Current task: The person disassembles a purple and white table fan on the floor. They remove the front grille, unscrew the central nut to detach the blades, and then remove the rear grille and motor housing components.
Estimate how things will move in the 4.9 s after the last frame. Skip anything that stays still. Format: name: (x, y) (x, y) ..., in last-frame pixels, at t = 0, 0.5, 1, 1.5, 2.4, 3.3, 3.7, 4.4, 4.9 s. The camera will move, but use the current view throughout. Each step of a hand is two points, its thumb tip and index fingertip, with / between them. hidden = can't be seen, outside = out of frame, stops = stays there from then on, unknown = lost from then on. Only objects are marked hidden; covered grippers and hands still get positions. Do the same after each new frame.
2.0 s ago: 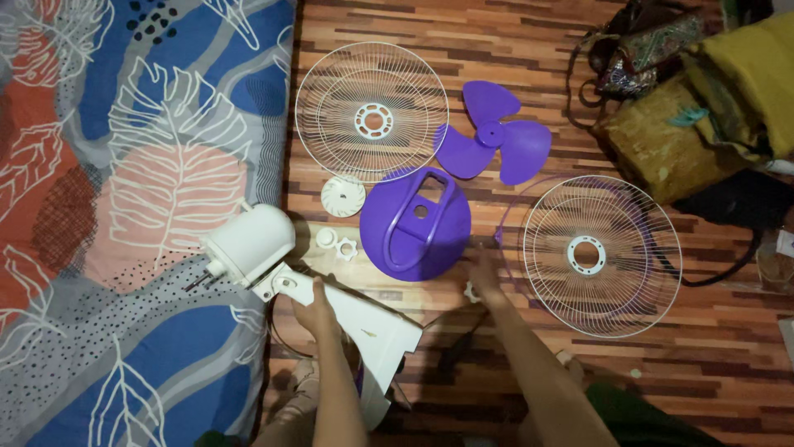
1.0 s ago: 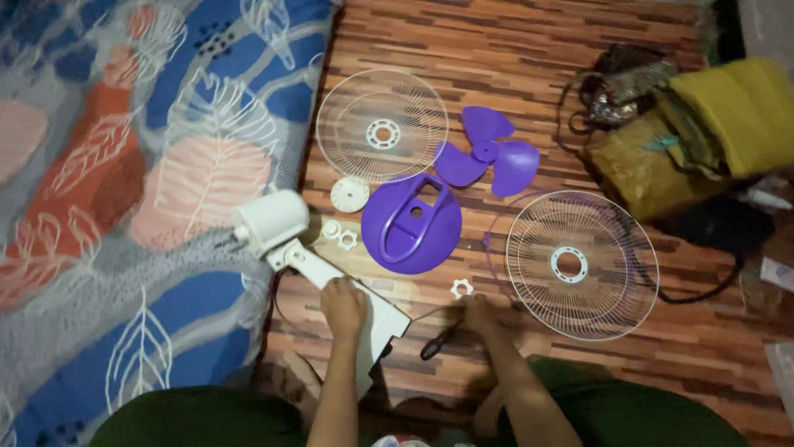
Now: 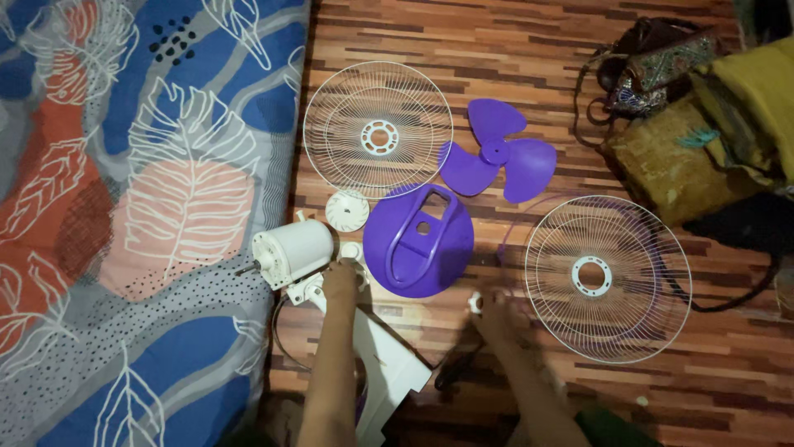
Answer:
white star-shaped plastic nut: (476, 303) (484, 235) (483, 212) (489, 208) stops
white star-shaped plastic nut: (360, 278) (355, 266) (370, 261) (465, 247) (487, 230) stops
grey power cord with plug: (452, 349) (452, 349) (452, 349) (452, 349) (452, 349) (452, 349) (452, 349) (489, 331) (501, 324)
left hand: (352, 274)/(345, 265) (366, 273)/(360, 265) (381, 273)/(361, 254) (468, 264)/(455, 230) (354, 254)/(349, 229) (358, 250)/(348, 227) (356, 288)/(349, 272) (350, 307)/(334, 305) (355, 316)/(323, 312)
right hand: (468, 307)/(479, 286) (474, 241)/(487, 227) (484, 221)/(488, 206) (471, 251)/(469, 245) (477, 267)/(485, 239) (485, 262)/(484, 243) (469, 289)/(466, 260) (415, 373)/(407, 351) (446, 366)/(440, 346)

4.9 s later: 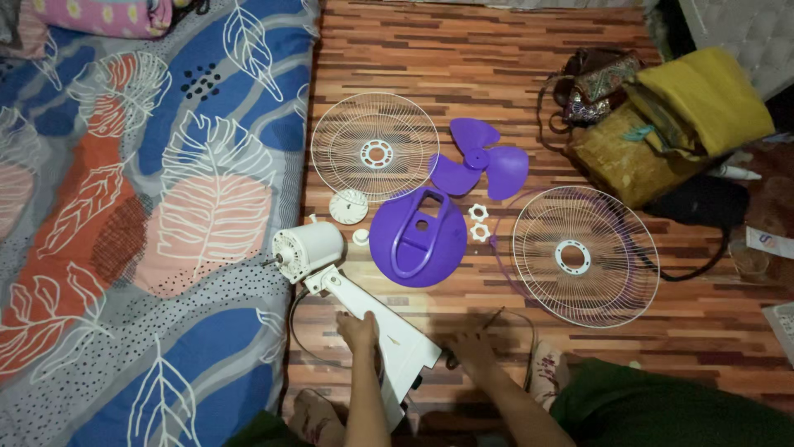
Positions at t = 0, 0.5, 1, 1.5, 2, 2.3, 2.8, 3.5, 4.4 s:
white fan stand with motor: (361, 305) (374, 307) (377, 308) (382, 310) (380, 307) (384, 318) (396, 337) (396, 337) (386, 314)
grey power cord with plug: (502, 312) (497, 305) (491, 306) (462, 309) (490, 283) (524, 278) (500, 262) (466, 285) (498, 279)
left hand: (371, 312)/(341, 312) (397, 316)/(394, 299) (428, 343)/(431, 331) (453, 361)/(442, 335) (457, 359)/(452, 335) (452, 368)/(448, 345) (522, 333)/(530, 335) (448, 276)/(464, 291) (446, 365)/(443, 351)
right hand: (456, 354)/(450, 336) (471, 356)/(467, 341) (468, 334)/(468, 327) (454, 287)/(446, 287) (502, 298)/(496, 284) (574, 308)/(570, 293) (527, 290)/(506, 266) (497, 370)/(478, 353) (497, 269)/(496, 288)

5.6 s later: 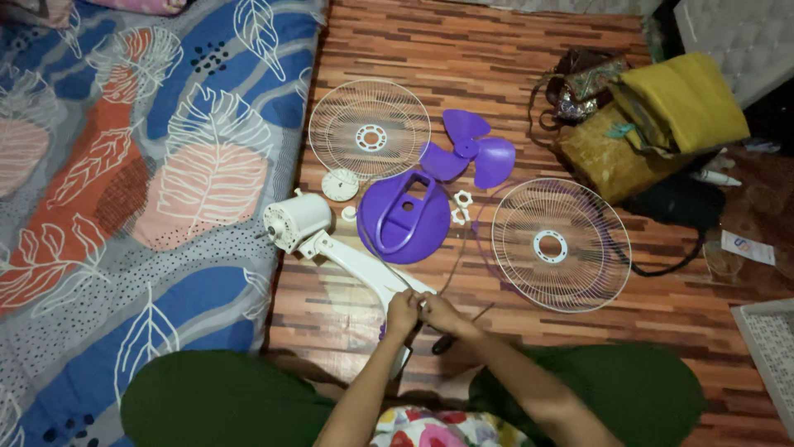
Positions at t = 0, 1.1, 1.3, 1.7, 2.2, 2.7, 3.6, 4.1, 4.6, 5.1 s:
grey power cord with plug: (416, 288) (445, 217) (449, 212) (461, 187) (433, 169) (406, 162) (428, 282) (440, 282) stops
left hand: (417, 294)/(417, 299) (418, 324)/(384, 279) (415, 330)/(384, 284) (408, 311)/(372, 275) (391, 188)/(394, 185) (270, 177)/(268, 171) (333, 233)/(327, 214) (383, 239)/(356, 227) (381, 236)/(353, 221) (382, 238)/(356, 238)
right hand: (417, 310)/(414, 303) (438, 307)/(445, 324) (468, 270)/(478, 288) (500, 176)/(501, 181) (521, 128)/(507, 123) (570, 151)/(568, 140) (475, 211)/(469, 215) (450, 234)/(441, 234) (441, 232)/(432, 232) (442, 231)/(436, 231)

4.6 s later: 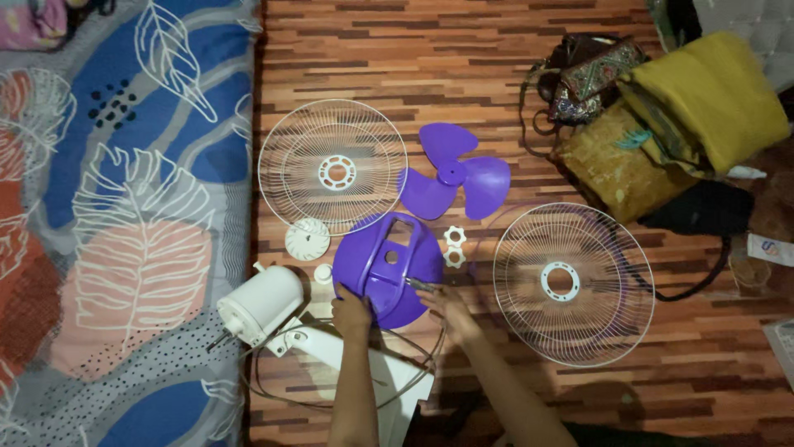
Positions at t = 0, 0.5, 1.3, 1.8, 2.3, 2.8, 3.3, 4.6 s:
round purple fan base: (387, 271) (388, 274) (383, 295) (384, 322) (404, 325) (427, 322) (452, 305) (414, 364)
grey power cord with plug: (434, 348) (439, 350) (433, 373) (411, 351) (407, 361) (391, 354) (476, 313) (455, 299)
left hand: (368, 295)/(333, 282) (370, 297)/(340, 298) (355, 335)/(315, 316) (345, 362)/(306, 341) (343, 368)/(327, 335) (359, 367)/(365, 334) (449, 435)/(399, 365) (356, 390)/(353, 363)
right hand: (437, 288)/(427, 286) (439, 290)/(431, 286) (442, 294)/(436, 275) (422, 309)/(410, 284) (487, 301)/(474, 284) (467, 304)/(455, 303) (477, 271)/(464, 274) (461, 311)/(461, 289)

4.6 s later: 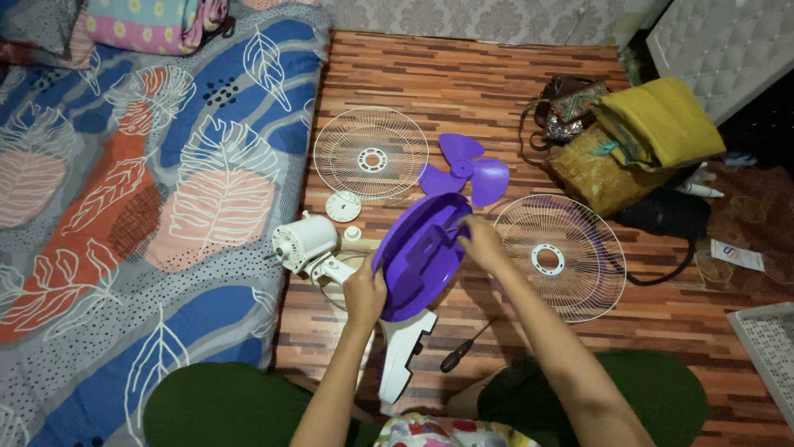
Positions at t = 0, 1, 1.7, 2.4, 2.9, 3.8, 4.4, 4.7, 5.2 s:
round purple fan base: (422, 256) (406, 246) (420, 258) (395, 265) (413, 267) (405, 279) (414, 287) stops
grey power cord with plug: (455, 231) (518, 224) (484, 230) (540, 228) (478, 255) (489, 219) (484, 238) (457, 248) (453, 253)
left hand: (378, 269)/(378, 249) (359, 258)/(358, 245) (371, 258)/(371, 248) (353, 259)/(349, 254) (367, 264)/(361, 257) (364, 272)/(361, 268) (370, 277)/(366, 273) stops
right hand: (459, 240)/(461, 225) (544, 251)/(556, 249) (472, 230)/(476, 219) (568, 230)/(573, 231) (455, 241)/(460, 233) (519, 224)/(520, 218) (516, 248)/(516, 230) (469, 253)/(469, 238) (469, 253)/(471, 244)

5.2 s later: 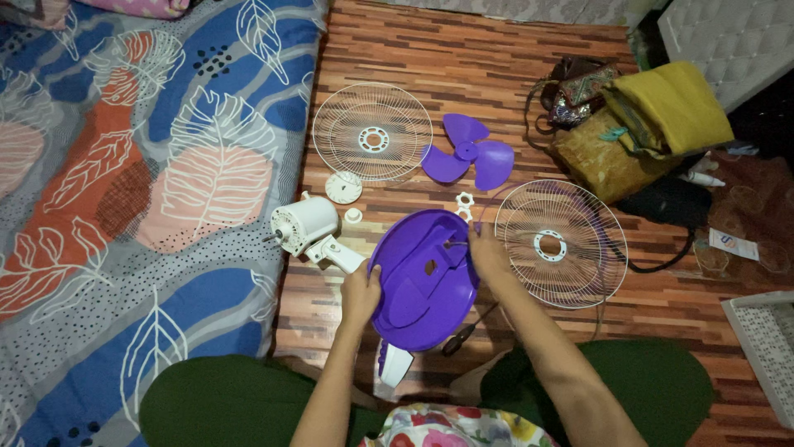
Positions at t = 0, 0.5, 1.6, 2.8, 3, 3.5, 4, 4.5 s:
white fan stand with motor: (359, 266) (359, 266) (368, 273) (363, 246) (363, 240) (363, 232) stops
round purple fan base: (423, 279) (421, 292) (442, 306) (480, 289) (474, 293) (456, 287) (455, 289) (477, 277)
grey power cord with plug: (469, 245) (492, 243) (522, 227) stops
left hand: (377, 265)/(373, 261) (379, 273)/(375, 271) (377, 283)/(345, 290) (362, 241)/(373, 241) (360, 236)/(374, 235) (361, 224)/(374, 227) stops
right hand: (473, 240)/(475, 231) (498, 249)/(504, 237) (438, 284)/(446, 276) (479, 252)/(465, 249) (472, 254)/(457, 254) (458, 265)/(443, 266) (446, 272)/(439, 272) (473, 238)/(464, 239)

